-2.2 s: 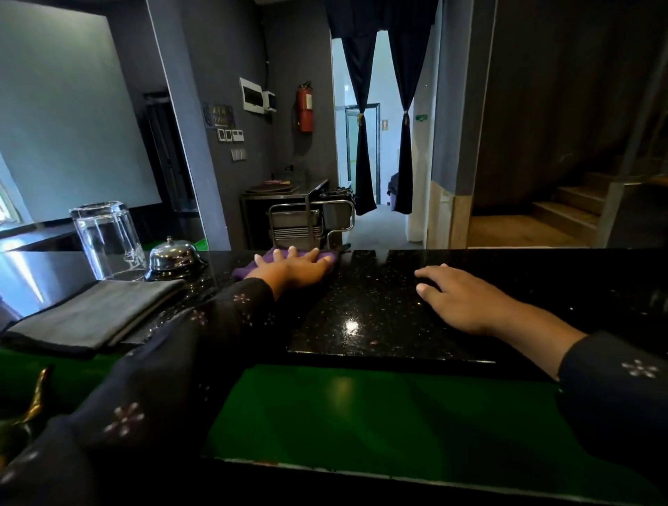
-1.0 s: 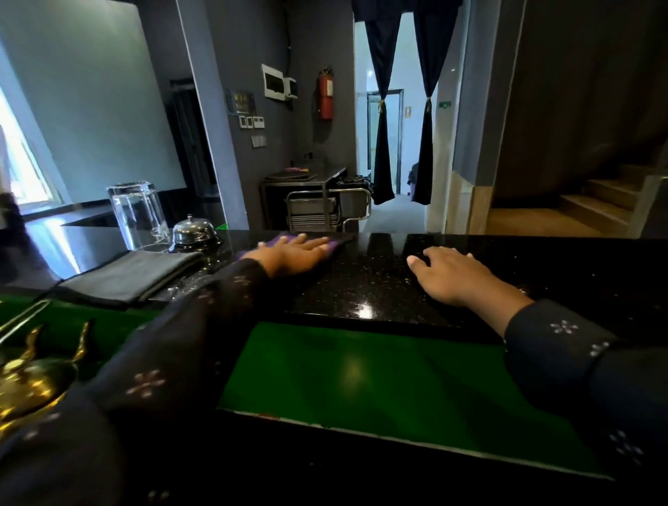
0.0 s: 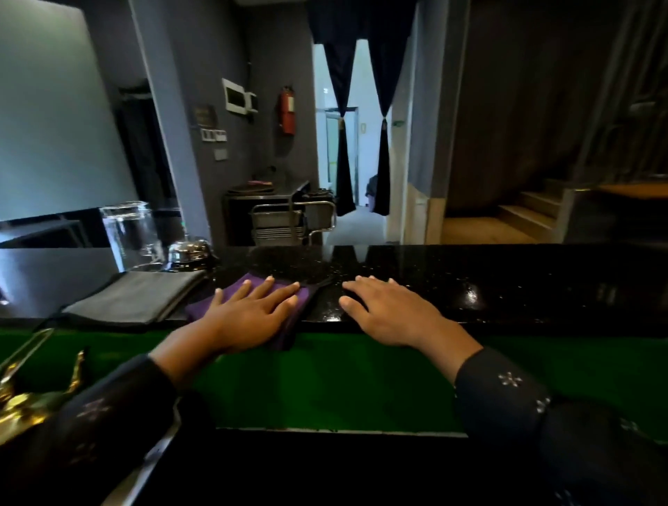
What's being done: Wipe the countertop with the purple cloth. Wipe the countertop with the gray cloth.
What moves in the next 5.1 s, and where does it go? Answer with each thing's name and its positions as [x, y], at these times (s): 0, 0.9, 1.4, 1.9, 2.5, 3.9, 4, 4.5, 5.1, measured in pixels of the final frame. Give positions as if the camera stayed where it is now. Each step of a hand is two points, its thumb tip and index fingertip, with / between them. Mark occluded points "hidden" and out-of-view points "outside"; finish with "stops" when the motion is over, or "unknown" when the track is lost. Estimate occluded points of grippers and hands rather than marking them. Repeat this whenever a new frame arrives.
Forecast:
purple cloth: [256, 303] [361, 286] [507, 286] [361, 313] [359, 295] outside outside outside outside
left hand: [292, 298]/[295, 280] [287, 284]/[288, 270] [292, 288]/[298, 273] [291, 287]/[297, 272] [334, 333]/[300, 297] outside outside outside [73, 388]/[73, 356]
right hand: [341, 298]/[343, 280] [302, 284]/[308, 269] [454, 277]/[489, 265] [300, 349]/[326, 282] [342, 279]/[333, 289] outside outside outside [120, 384]/[113, 358]

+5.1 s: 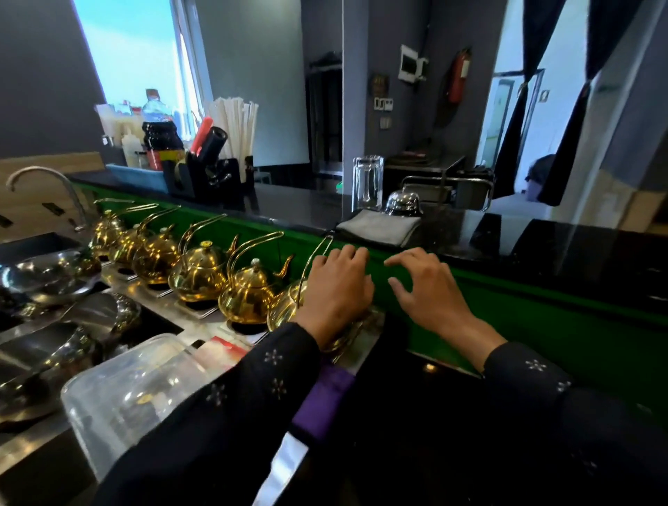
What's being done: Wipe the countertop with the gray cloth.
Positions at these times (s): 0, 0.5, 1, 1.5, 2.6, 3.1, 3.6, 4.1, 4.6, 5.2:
gray cloth with black trim: [380, 227] [380, 227] [408, 235] [484, 253] [489, 256] [440, 237] [549, 247] [513, 258] [458, 256] [478, 221]
left hand: [371, 273]/[366, 255] [377, 261]/[383, 226] [393, 240]/[393, 228] [457, 216]/[452, 211] [410, 222]/[398, 223] [398, 219]/[395, 219] [396, 220]/[397, 222] [400, 218]/[401, 223] [403, 218]/[398, 219] [408, 221]/[389, 211]
right hand: [390, 281]/[385, 263] [397, 259]/[390, 222] [434, 234]/[427, 229] [537, 216]/[535, 215] [453, 235]/[462, 227] [410, 223]/[418, 215] [504, 228]/[526, 222] [474, 240]/[482, 227] [422, 240]/[429, 227] [444, 207]/[461, 204]

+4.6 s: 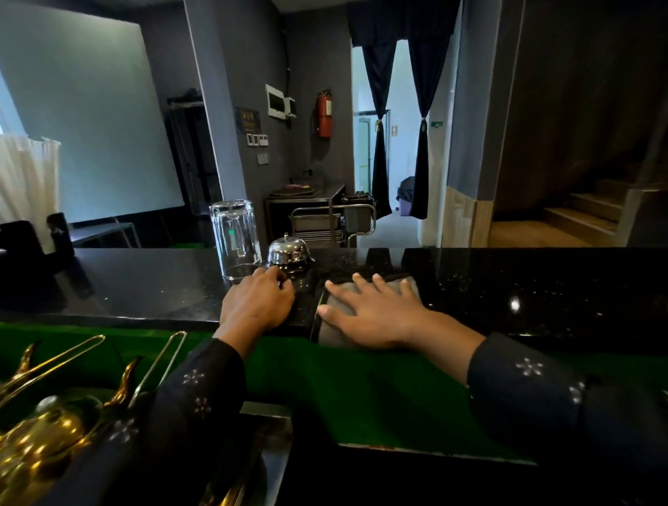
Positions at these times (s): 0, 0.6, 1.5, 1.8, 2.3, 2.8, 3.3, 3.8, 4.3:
gray cloth with black trim: [367, 313] [375, 256] [437, 285] [395, 307] [422, 293] [396, 275] [420, 288] [380, 262] [388, 286]
left hand: [290, 276]/[285, 276] [298, 277]/[272, 266] [323, 294]/[313, 273] stops
right hand: [319, 307]/[326, 282] [338, 248]/[355, 240] [393, 279]/[401, 261] [348, 305]/[353, 279] [373, 285]/[387, 266] [357, 268]/[373, 255] [381, 283]/[383, 266] [347, 257]/[354, 247] [347, 283]/[350, 266]

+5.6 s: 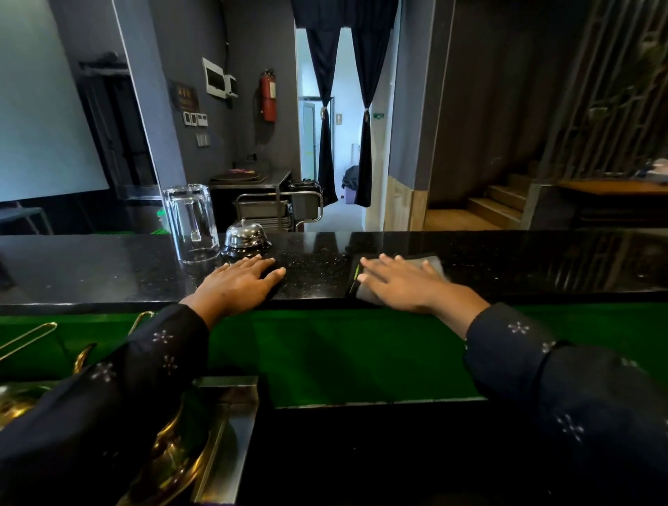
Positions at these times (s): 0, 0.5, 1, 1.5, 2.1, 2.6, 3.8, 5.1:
gray cloth with black trim: [399, 280] [411, 281] [388, 236] [370, 253] [500, 266] [388, 276] [430, 229] [390, 268]
left hand: [283, 271]/[274, 257] [324, 263]/[307, 250] [337, 257]/[312, 248] [321, 262]/[309, 248] [319, 262]/[308, 248] [329, 248]/[320, 241] [416, 146]/[408, 149] [350, 246]/[339, 237]
right hand: [359, 275]/[360, 258] [375, 275]/[372, 259] [361, 234]/[363, 227] [337, 257]/[337, 240] [461, 256]/[461, 244] [397, 243]/[406, 226] [475, 115]/[471, 119] [354, 244]/[359, 236]

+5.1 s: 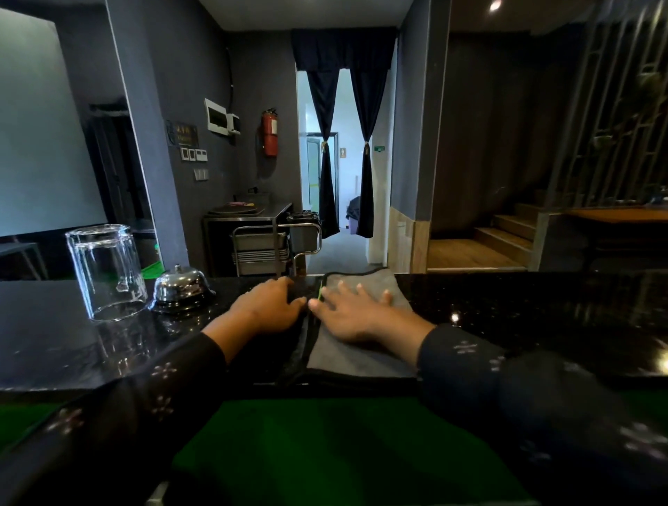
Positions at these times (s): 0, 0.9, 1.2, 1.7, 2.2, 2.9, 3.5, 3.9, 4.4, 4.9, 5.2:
gray cloth with black trim: [357, 326] [406, 309] [504, 303] [545, 349] [438, 373] [366, 307] [475, 357] [503, 306] [574, 330] [638, 334] [509, 306]
left hand: [306, 298]/[296, 285] [305, 306]/[298, 290] [309, 304]/[302, 291] [349, 327]/[326, 304] [352, 328]/[327, 304] [343, 323]/[327, 299] [352, 323]/[327, 300] [354, 322]/[330, 298] [407, 318]/[378, 291] [516, 324]/[482, 300] [517, 324]/[483, 303]
right hand: [307, 298]/[322, 283] [377, 283]/[376, 277] [459, 266]/[474, 268] [491, 305]/[474, 298] [393, 333]/[380, 318] [329, 282]/[338, 279] [414, 315]/[402, 301] [461, 284]/[459, 280] [522, 295]/[500, 289] [583, 296]/[551, 287] [482, 283]/[465, 278]

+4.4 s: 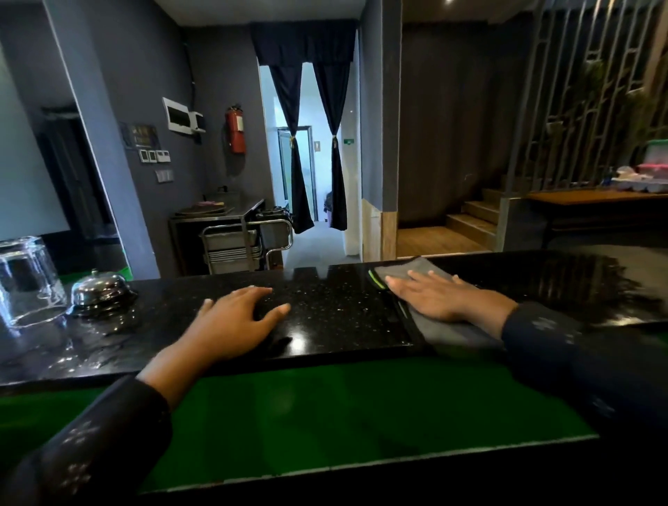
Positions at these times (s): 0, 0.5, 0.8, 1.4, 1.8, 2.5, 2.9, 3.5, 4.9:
gray cloth with black trim: [438, 306] [493, 306] [403, 289] [547, 339] [550, 339] [622, 324] [636, 326] [649, 297] [563, 277]
left hand: [286, 305]/[272, 283] [386, 304]/[370, 285] [388, 304]/[372, 287] [394, 302]/[383, 291] [476, 299]/[450, 281] [478, 301]/[449, 281] [487, 296]/[452, 285] [540, 284]/[504, 270] [529, 275]/[500, 267]
right hand: [391, 279]/[389, 275] [446, 276]/[434, 270] [370, 270]/[368, 266] [496, 307]/[464, 290] [498, 295]/[482, 285] [596, 297]/[576, 284] [590, 287]/[573, 276] [603, 265]/[581, 259] [526, 254]/[517, 251]

